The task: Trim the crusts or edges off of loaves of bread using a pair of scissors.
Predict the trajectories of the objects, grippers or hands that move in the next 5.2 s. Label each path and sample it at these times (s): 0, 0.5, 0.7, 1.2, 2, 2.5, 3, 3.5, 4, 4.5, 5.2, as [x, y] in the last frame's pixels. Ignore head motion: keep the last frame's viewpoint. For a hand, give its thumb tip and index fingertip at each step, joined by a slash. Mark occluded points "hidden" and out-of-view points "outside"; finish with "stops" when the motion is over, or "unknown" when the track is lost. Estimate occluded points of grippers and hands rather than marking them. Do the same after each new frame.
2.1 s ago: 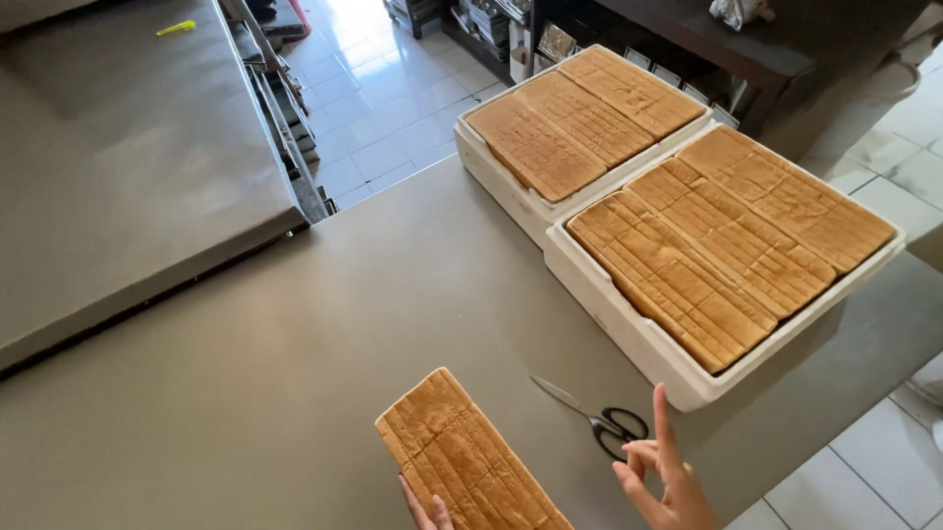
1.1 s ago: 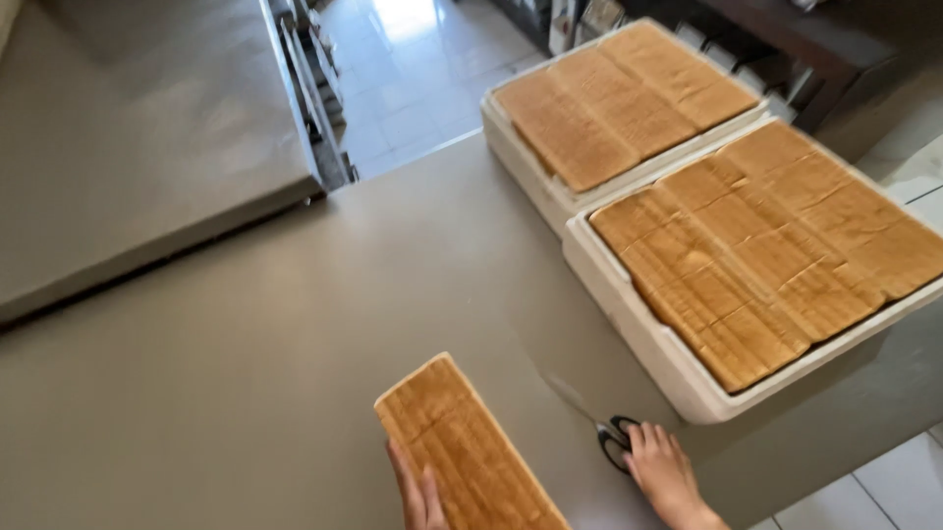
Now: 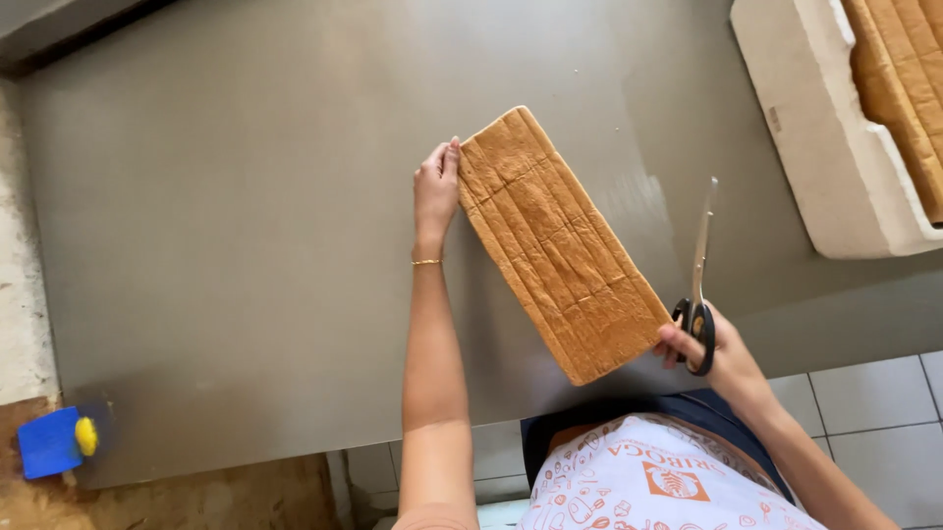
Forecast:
black-handled scissors: [698, 294] [701, 382] [699, 375] [696, 374] [690, 356] [683, 347] [666, 329] [656, 319] [645, 300] [635, 288] [618, 265]
left hand: [454, 144]/[466, 154] [514, 114]/[480, 154] [514, 112]/[479, 150] [514, 114]/[477, 154] [517, 114]/[494, 164] [516, 115]/[496, 164] [515, 115]/[504, 155] [513, 113]/[506, 151] [513, 117]/[507, 149] [509, 118]/[513, 130] [506, 114]/[507, 136]
right hand: [657, 330]/[671, 339] [706, 423]/[740, 386] [690, 417]/[733, 387] [690, 415]/[734, 405] [686, 397]/[733, 394] [682, 391]/[724, 391] [658, 369]/[709, 373] [653, 360]/[698, 364] [639, 341]/[687, 345] [634, 325]/[682, 327] [610, 298]/[663, 304]

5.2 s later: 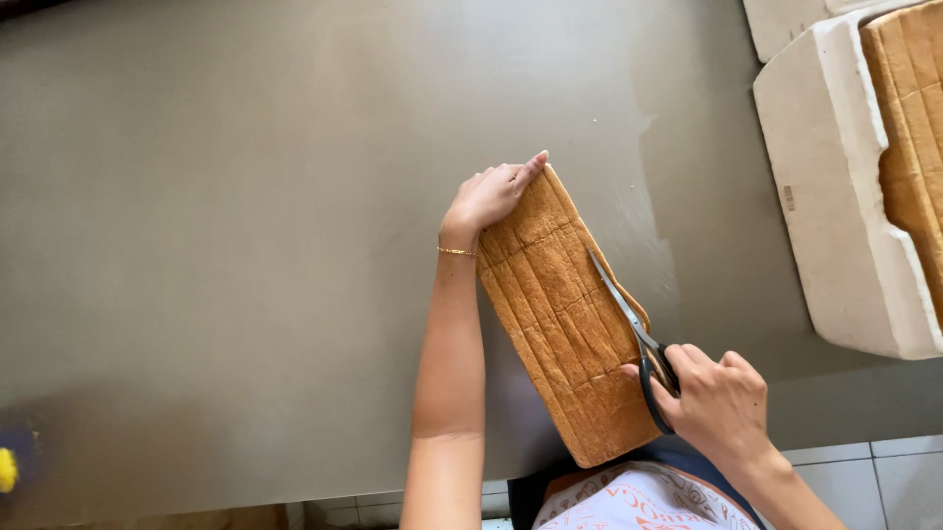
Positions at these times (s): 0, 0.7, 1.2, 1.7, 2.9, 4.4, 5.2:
loaf of bread: [570, 318] [571, 316] [574, 318] [573, 317] [577, 314] [568, 317] [504, 436]
black-handled scissors: [642, 336] [629, 312] [616, 291] [611, 282] [589, 239] [652, 249] [720, 339]
left hand: [542, 161]/[533, 177] [541, 157]/[532, 176] [541, 156]/[538, 184] [538, 146]/[531, 179] [540, 137]/[529, 176] [543, 166]/[537, 171] [363, 425]/[374, 390]
right hand: [631, 369]/[684, 381] [621, 343]/[670, 358] [609, 334]/[654, 340] [608, 323]/[648, 325] [593, 275]/[626, 272] [641, 259]/[665, 297] [729, 348]/[723, 384]

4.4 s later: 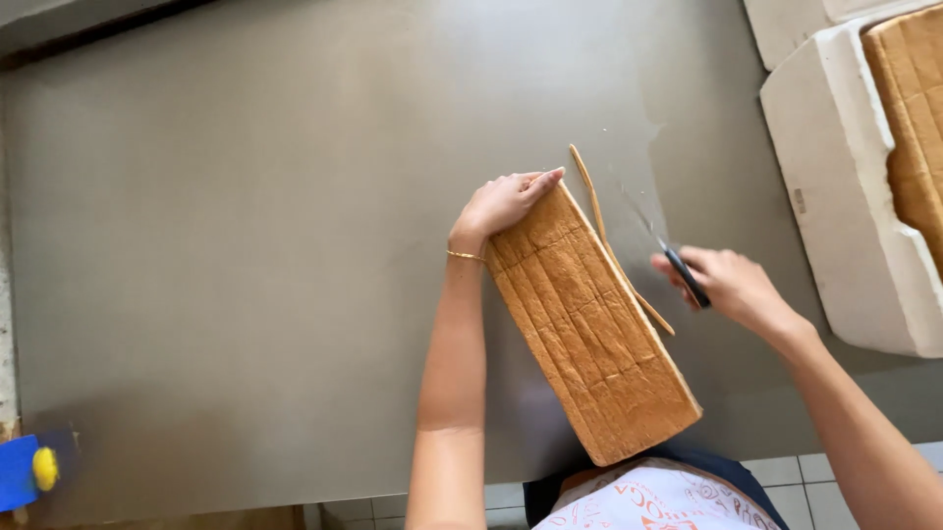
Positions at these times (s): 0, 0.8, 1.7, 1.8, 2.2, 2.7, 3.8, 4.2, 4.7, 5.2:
loaf of bread: [586, 321] [527, 440] [516, 390] [521, 385] [533, 379] [560, 372] [565, 368] [560, 371] [566, 369] [572, 370]
black-handled scissors: [666, 250] [739, 338] [637, 262] [621, 266] [692, 306] [724, 289] [724, 289] [724, 289] [706, 276] [703, 365]
left hand: [556, 175]/[549, 180] [390, 431]/[398, 397] [456, 526]/[415, 520] [516, 521]/outside [502, 424]/[457, 381] [542, 390]/[493, 341] [535, 392]/[491, 351] [529, 393]/[486, 354] [535, 393]/[487, 354] [539, 386]/[494, 347]
right hand: [656, 261]/[681, 298] [749, 348]/[746, 384] [616, 304]/[603, 295] [610, 296]/[617, 295] [713, 331]/[733, 308] [695, 340]/[679, 301] outside/[915, 458] [890, 393]/[860, 421] [727, 295]/[746, 265] [675, 389]/[677, 404]

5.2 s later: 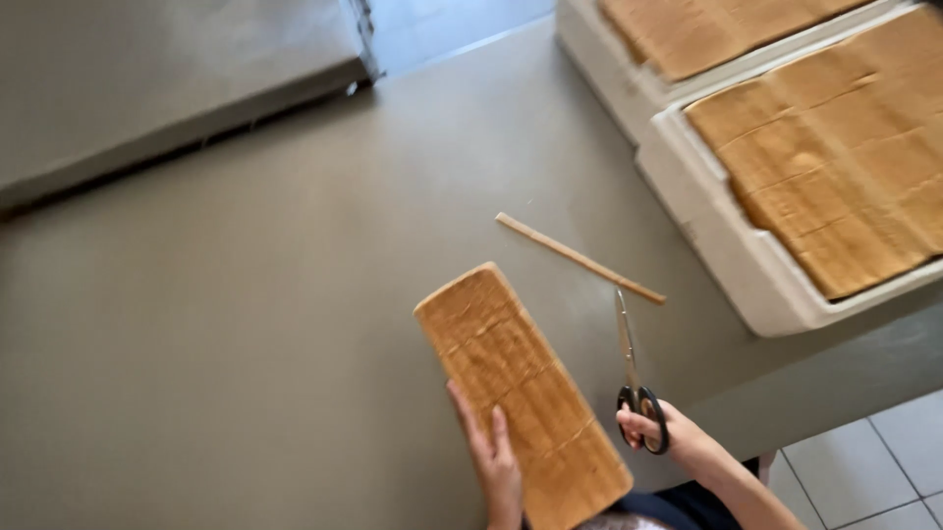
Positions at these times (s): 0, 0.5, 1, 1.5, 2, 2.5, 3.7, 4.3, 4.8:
loaf of bread: [523, 397] [518, 381] [535, 371] [535, 368] [535, 372] [534, 379] stops
black-handled scissors: [634, 383] [663, 426] [671, 482] [682, 483] [682, 486] [673, 482] [644, 463] [629, 444] [619, 422]
left hand: [496, 416]/[454, 388] [468, 376]/[427, 343] [495, 251]/[494, 257] [496, 254]/[483, 286] [495, 256]/[493, 276] [494, 262]/[492, 279] [491, 265]/[491, 285] [493, 266]/[494, 284] [489, 264]/[486, 284]
right hand: [623, 415]/[629, 431] [669, 445]/[671, 477] outside/[706, 501] outside/[730, 523] outside/[730, 529] outside/[719, 529] [642, 498]/[691, 495] [636, 485]/[680, 488] [620, 469]/[665, 468]

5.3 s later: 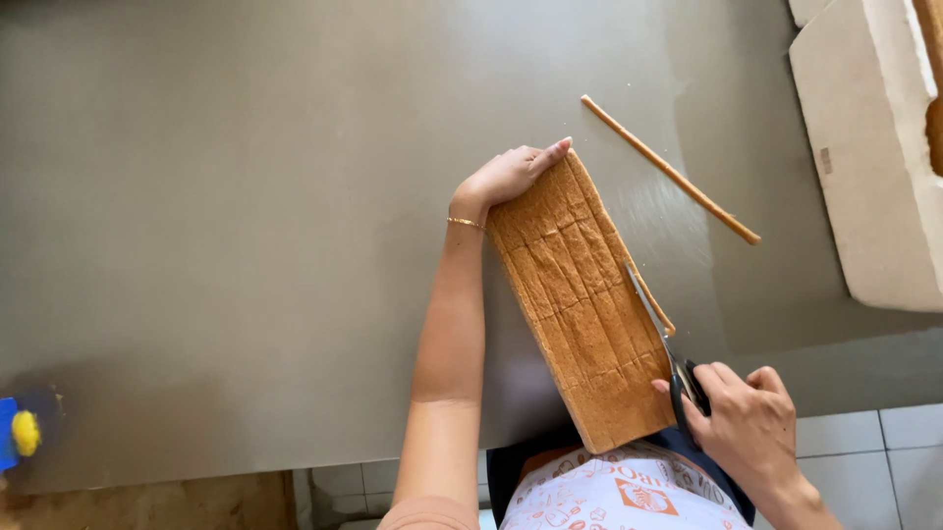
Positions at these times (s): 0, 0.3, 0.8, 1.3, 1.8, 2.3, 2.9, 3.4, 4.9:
loaf of bread: [582, 300] [577, 304] [577, 303] [585, 305] [584, 305] [585, 301] [593, 312] [602, 309] [589, 327]
black-handled scissors: [672, 361] [664, 348] [656, 333] [652, 320] [646, 314] [643, 306] [633, 290] [630, 275] [624, 244]
left hand: [564, 147]/[554, 160] [564, 147]/[557, 158] [563, 146]/[555, 159] [564, 147]/[559, 154] [565, 146]/[559, 161] [565, 145]/[557, 159] [555, 146]/[540, 175] [547, 163]/[554, 150] [565, 143]/[558, 187]
right hand: [660, 390]/[708, 399] [647, 380]/[698, 388] [651, 366]/[690, 375] [639, 354]/[687, 367] [629, 341]/[676, 360] [625, 334]/[673, 341] [625, 319]/[661, 324] [634, 305]/[659, 302] [614, 283]/[660, 287]

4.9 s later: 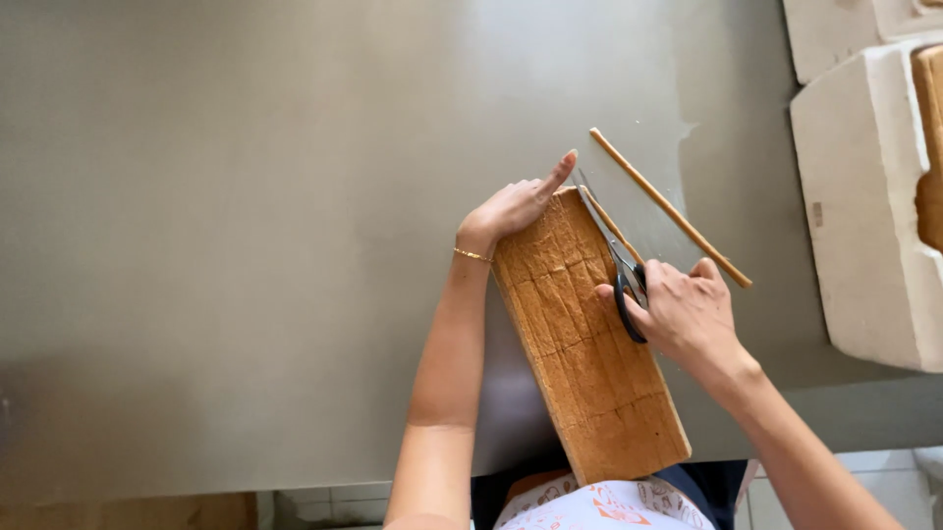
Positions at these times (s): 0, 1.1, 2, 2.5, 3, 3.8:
loaf of bread: [586, 336] [527, 356] [391, 328] [36, 108] [119, 101] [174, 119]
black-handled scissors: [617, 256] [699, 305] [625, 273] stops
thin strip of bread crust: [634, 253] [650, 225] stops
left hand: [569, 154]/[556, 196] [410, 254]/[418, 251] [426, 326]/[451, 334] [273, 101]/[177, 150] [282, 118]/[174, 121] [653, 338]/[614, 274]
right hand: [607, 293]/[650, 300] [691, 321]/[726, 343] [526, 316]/[520, 281] unknown

